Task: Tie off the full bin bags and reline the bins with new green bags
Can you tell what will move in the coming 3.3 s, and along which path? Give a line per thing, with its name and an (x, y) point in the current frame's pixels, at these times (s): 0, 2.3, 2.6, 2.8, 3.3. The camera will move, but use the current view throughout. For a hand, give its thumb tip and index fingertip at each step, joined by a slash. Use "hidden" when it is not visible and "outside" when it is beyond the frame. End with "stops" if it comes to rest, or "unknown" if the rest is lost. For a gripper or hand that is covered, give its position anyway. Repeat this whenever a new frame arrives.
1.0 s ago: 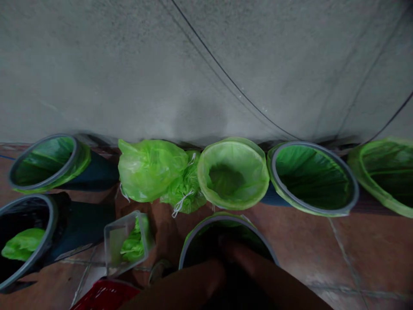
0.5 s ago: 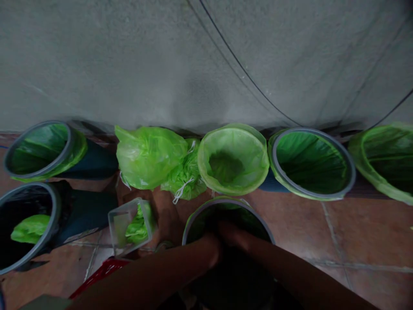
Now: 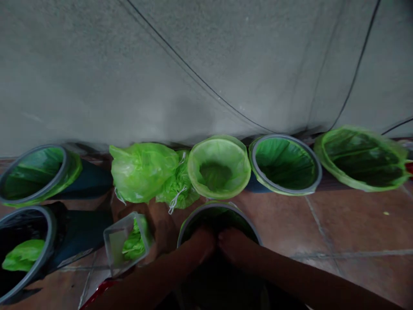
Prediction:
blue bin with green liner and grey rim: (219, 250) (382, 244) (406, 237) (399, 234) (391, 239)
left hand: (215, 247)/(218, 245) (348, 227)/(345, 222) (351, 226)/(339, 210) (372, 232)/(348, 211) (388, 265)/(358, 234)
right hand: (224, 251)/(219, 251) outside unknown

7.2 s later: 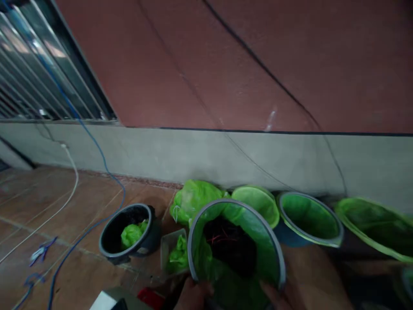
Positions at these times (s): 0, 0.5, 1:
blue plastic bin: (236, 263) (262, 281) (272, 284)
grey bin rim ring: (236, 254) (261, 278) (269, 240)
green drawstring bag with dark rubbish: (234, 251) (262, 277) (271, 273)
right hand: (264, 279)/(260, 268) (288, 307)/outside (296, 257)/(297, 265)

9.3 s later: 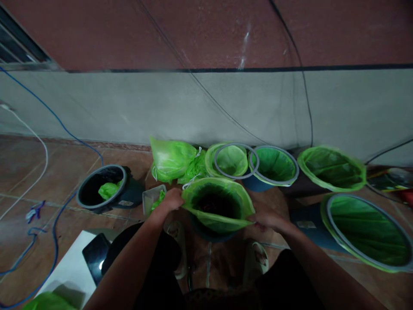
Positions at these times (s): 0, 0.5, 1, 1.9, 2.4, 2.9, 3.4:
green drawstring bag with dark rubbish: (217, 206) (220, 204) (218, 206) (215, 204) (216, 199) (213, 197) (208, 209)
left hand: (183, 203)/(184, 202) (206, 180)/(202, 171) (205, 175)/(208, 177) (197, 182)/(190, 172) (190, 181)/(189, 187) (208, 172)/(213, 168) (227, 180)/(235, 182)

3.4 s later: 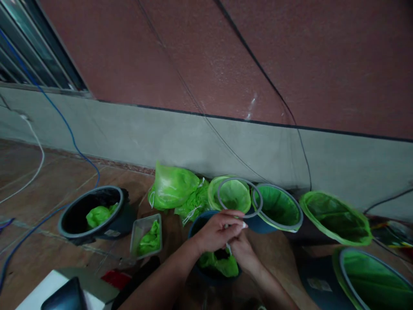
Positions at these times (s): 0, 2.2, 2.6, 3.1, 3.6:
green drawstring bag with dark rubbish: (218, 258) (219, 248) (219, 245) (220, 244) (220, 253)
left hand: (241, 225)/(248, 228) (220, 219)/(223, 228) (222, 215)/(225, 224) (222, 215)/(224, 222) (231, 237)/(233, 246)
right hand: (221, 231)/(223, 239) (236, 238)/(238, 247) (240, 226)/(238, 233) (251, 225)/(251, 234) (228, 234)/(231, 246)

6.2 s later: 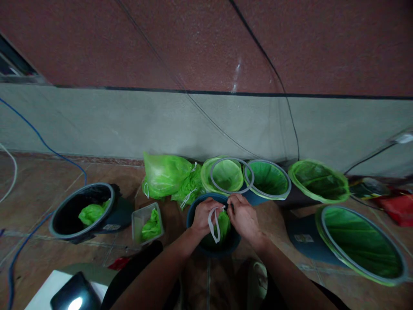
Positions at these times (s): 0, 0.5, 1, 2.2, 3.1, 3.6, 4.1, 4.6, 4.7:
left hand: (221, 208)/(225, 211) (221, 209)/(224, 212) (216, 207)/(217, 213) (213, 210)/(213, 215) (220, 218)/(221, 212) (221, 213)/(223, 218) (219, 211)/(220, 213) stops
right hand: (231, 205)/(227, 203) (227, 207)/(224, 208) (240, 206)/(237, 205) (226, 211)/(221, 214) (222, 208)/(217, 210) (222, 208)/(215, 210) (221, 214)/(217, 216) (221, 216)/(221, 221) (222, 217)/(220, 221)

